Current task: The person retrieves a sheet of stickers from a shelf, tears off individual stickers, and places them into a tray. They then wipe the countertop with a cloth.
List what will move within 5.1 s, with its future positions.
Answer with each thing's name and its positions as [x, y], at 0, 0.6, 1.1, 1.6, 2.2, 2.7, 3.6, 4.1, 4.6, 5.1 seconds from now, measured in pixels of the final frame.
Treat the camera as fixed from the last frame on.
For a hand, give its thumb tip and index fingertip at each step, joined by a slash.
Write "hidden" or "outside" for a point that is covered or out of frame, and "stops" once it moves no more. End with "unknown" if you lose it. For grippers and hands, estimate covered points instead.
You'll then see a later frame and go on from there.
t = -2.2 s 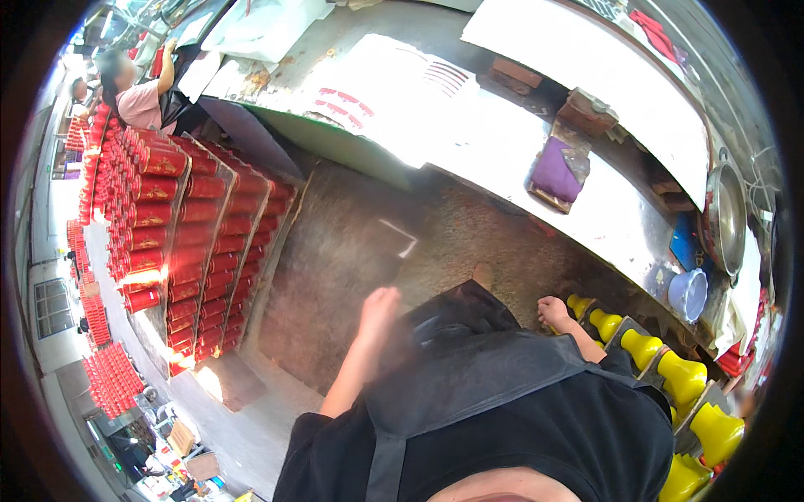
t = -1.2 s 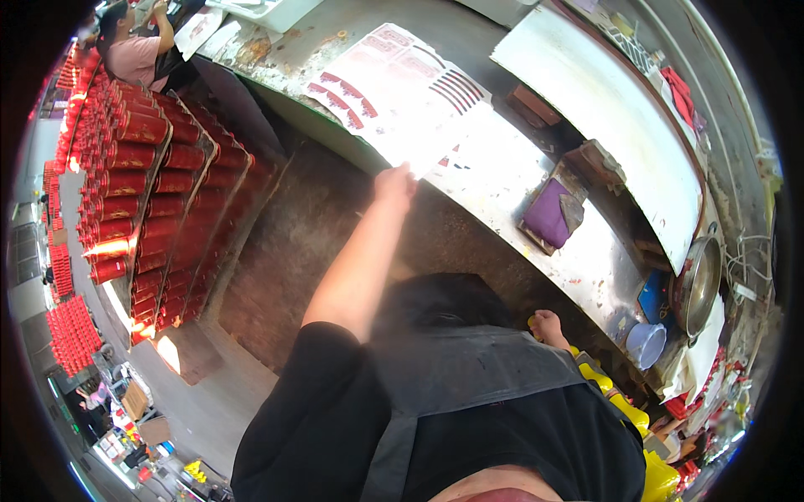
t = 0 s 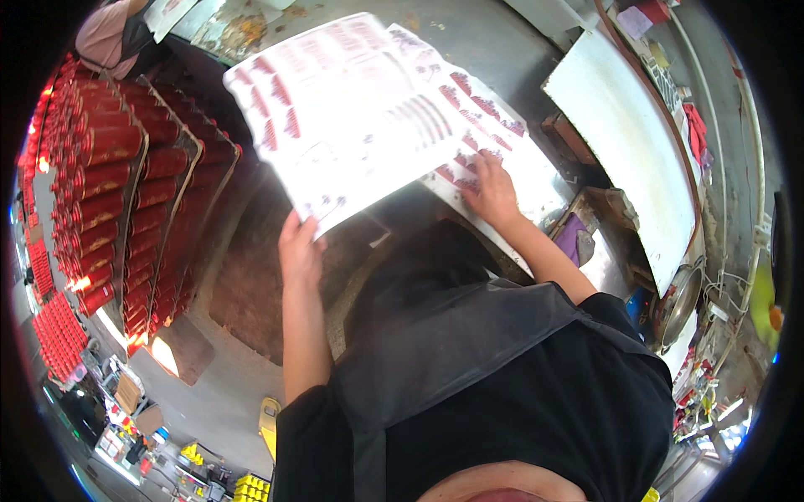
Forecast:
large decal sheet with pink panels and dark stripes: [345, 115] [280, 150] [261, 167] [243, 214] [239, 250] [271, 225] [269, 221] [342, 90] [368, 78] [368, 244]
decal sheet with red roof patterns: [467, 110] [467, 110] [421, 107] [437, 81] [435, 81] [445, 70] [341, 81] [335, 119] [351, 92] [355, 72]
left hand: [315, 216]/[312, 200] [291, 273]/[284, 257] [285, 282]/[277, 265] [297, 292]/[293, 278] [294, 307]/[289, 292] [308, 292]/[306, 275] [299, 270]/[296, 253] [343, 233]/[340, 215] [347, 224]/[347, 206] [379, 250]/[370, 203]
right hand: [469, 189]/[479, 156] [461, 189]/[453, 154] [455, 177]/[447, 145] [450, 157]/[450, 138] [448, 159]/[449, 146] [470, 126]/[466, 117] [436, 168]/[416, 153] [404, 226]/[397, 208] [462, 166]/[473, 149] [468, 171]/[456, 153]

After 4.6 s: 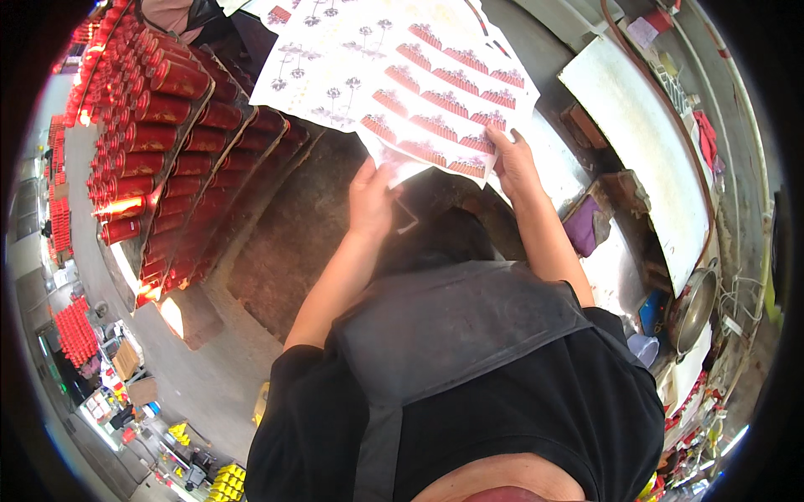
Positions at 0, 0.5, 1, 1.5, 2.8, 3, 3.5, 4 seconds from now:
large decal sheet with pink panels and dark stripes: [421, 38] [407, 154] [415, 164] [418, 160] [411, 166] [417, 165] [430, 159] [436, 163]
decal sheet with red roof patterns: [396, 85] [409, 66] [418, 79] [415, 70] [399, 80] [407, 79] [431, 73] [432, 77]
left hand: [388, 164]/[389, 149] [417, 169]/[412, 133] [354, 111]/[367, 92] [362, 104]/[373, 85] [355, 115]/[347, 94] [356, 113]/[348, 93] [366, 104]/[362, 83] [379, 107]/[375, 89]
right hand: [488, 126]/[499, 120] [492, 119]/[483, 109] [502, 126]/[517, 106] [471, 135]/[476, 128] [477, 152]/[474, 143] [488, 148]/[487, 149] [526, 140]/[524, 151] [509, 116]/[489, 110]

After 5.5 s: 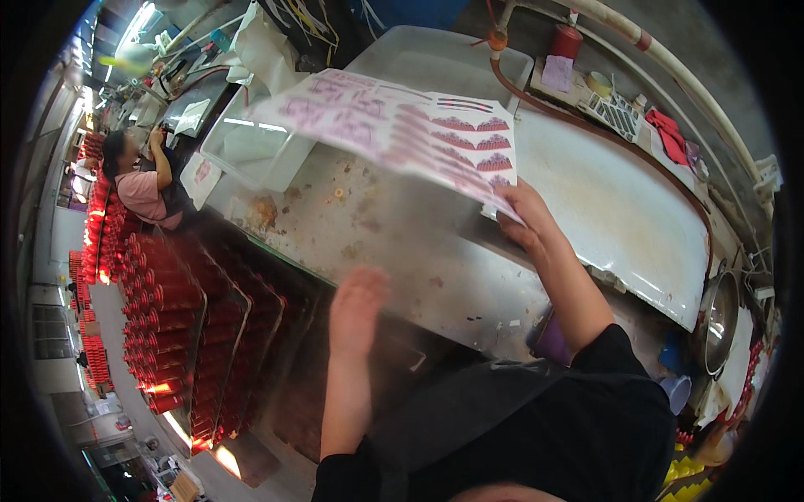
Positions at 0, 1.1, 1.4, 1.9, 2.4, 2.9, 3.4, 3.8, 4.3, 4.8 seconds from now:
decal sheet with red roof patterns: [396, 134] [433, 79] [434, 79] [435, 78] [443, 79] stops
left hand: [355, 290]/[359, 263] [426, 295]/[380, 259] [425, 298]/[379, 262] unknown
right hand: [496, 191]/[489, 179] [453, 103]/[464, 111] [450, 100]/[467, 109] [453, 103]/[463, 110] [485, 241]/[478, 218] [522, 348]/[533, 326] [528, 344]/[537, 320] stops

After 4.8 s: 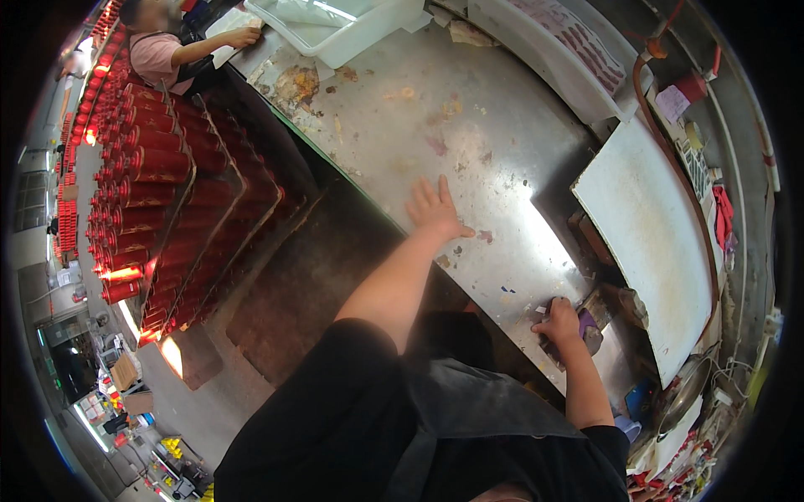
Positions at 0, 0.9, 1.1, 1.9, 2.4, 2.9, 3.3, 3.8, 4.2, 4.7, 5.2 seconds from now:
left hand: [472, 233]/[438, 179] [460, 235]/[426, 175] [457, 233]/[422, 175] [442, 229]/[412, 173] [448, 217]/[419, 162] [444, 210]/[433, 185] [478, 221]/[468, 218] [498, 266]/[506, 224] [508, 281]/[509, 226] [511, 292]/[499, 231] [504, 300]/[491, 239]
right hand: [535, 329]/[553, 308] [528, 329]/[543, 310] [525, 329]/[538, 310] [518, 321]/[527, 307] [519, 312]/[527, 312] [462, 434]/[469, 436] [452, 424]/[453, 425] [447, 429]/[446, 430] [449, 429]/[447, 431] [597, 394]/[595, 395] [690, 289]/[701, 283]

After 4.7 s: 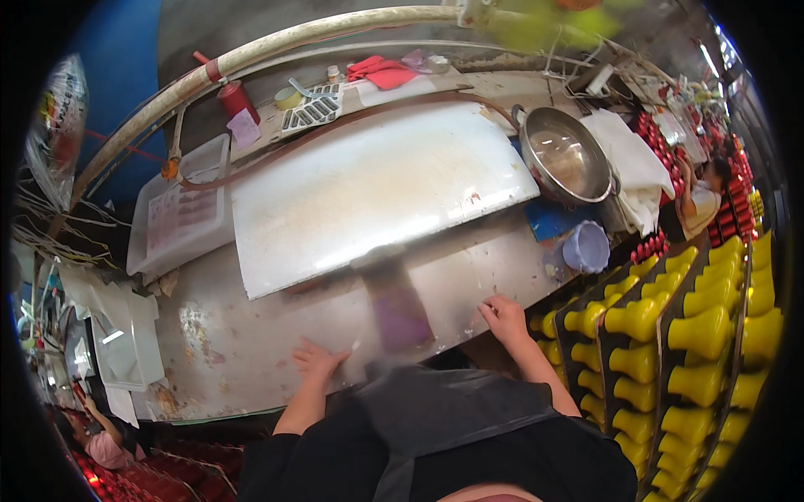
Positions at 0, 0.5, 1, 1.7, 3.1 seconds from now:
red cloth: [381, 72] [381, 72] [381, 72] [372, 69] [360, 93]
right hand: [482, 306]/[485, 305] [422, 147]/[422, 127] [385, 97]/[394, 79] [366, 84]/[366, 74] [384, 87]/[409, 83]

